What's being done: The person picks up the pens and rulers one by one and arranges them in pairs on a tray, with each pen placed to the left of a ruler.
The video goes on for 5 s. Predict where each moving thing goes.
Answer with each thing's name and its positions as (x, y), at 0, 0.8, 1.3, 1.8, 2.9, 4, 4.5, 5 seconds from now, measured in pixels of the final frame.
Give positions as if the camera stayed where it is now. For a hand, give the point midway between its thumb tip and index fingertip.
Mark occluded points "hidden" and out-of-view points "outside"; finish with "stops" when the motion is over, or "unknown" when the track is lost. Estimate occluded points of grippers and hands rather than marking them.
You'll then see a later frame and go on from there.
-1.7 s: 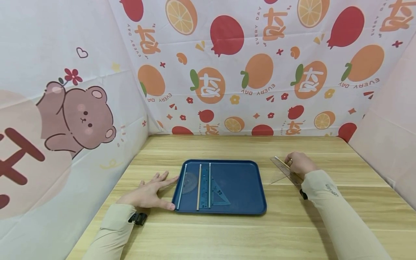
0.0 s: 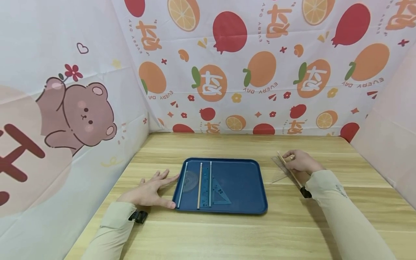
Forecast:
wooden pencil: (292, 173) (280, 168) (270, 167) (261, 169) (241, 175) (228, 184) stops
right hand: (274, 163) (264, 157) (256, 157) (246, 158) (226, 164) (214, 172) stops

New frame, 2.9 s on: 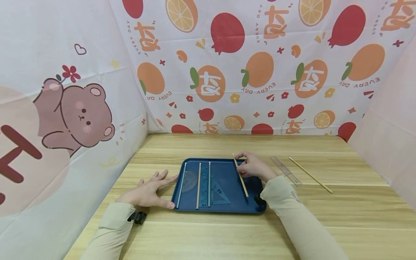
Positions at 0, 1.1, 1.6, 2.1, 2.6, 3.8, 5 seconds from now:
wooden pencil: (240, 176) (227, 185) stops
right hand: (225, 165) (213, 173) (213, 173) (214, 173) (215, 174) (229, 169) (257, 163)

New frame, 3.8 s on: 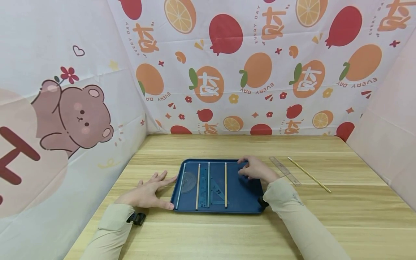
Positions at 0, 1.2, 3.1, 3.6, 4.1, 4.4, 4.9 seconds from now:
right hand: (228, 169) (256, 162) (274, 169) (276, 170) (276, 171) (276, 170) (278, 167)

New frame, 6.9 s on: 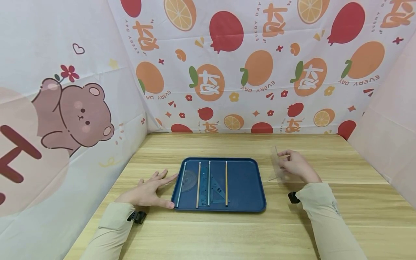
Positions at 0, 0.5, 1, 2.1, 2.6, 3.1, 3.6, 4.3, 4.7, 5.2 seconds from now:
clear straight ruler: (278, 165) (273, 165) (267, 166) (260, 167) (255, 170) (249, 173) (243, 176) (237, 182) (234, 183) (232, 184)
right hand: (268, 160) (262, 160) (258, 160) (249, 163) (245, 164) (239, 166) (234, 169) (227, 175) (225, 177) (223, 177)

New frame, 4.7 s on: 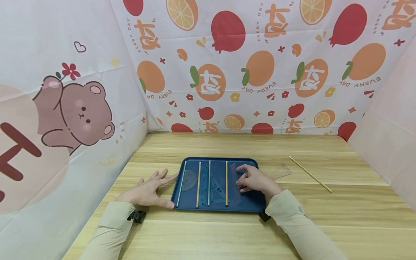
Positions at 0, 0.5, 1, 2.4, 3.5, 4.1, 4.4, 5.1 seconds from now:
right hand: (225, 177) (224, 177) (223, 177) (233, 175) (248, 168) (258, 164) (265, 162) (284, 161)

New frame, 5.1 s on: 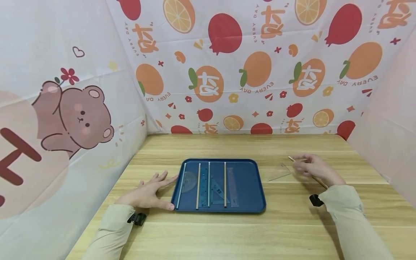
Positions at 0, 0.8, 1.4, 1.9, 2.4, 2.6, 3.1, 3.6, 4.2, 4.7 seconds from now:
wooden pencil: (309, 173) (309, 173) (309, 174) (309, 175) (307, 175) (304, 175) (298, 174) (289, 172) (278, 172) (267, 172)
right hand: (283, 161) (294, 166) (296, 170) (295, 171) (293, 169) (291, 168) (285, 166) (278, 163) (267, 161) (255, 161)

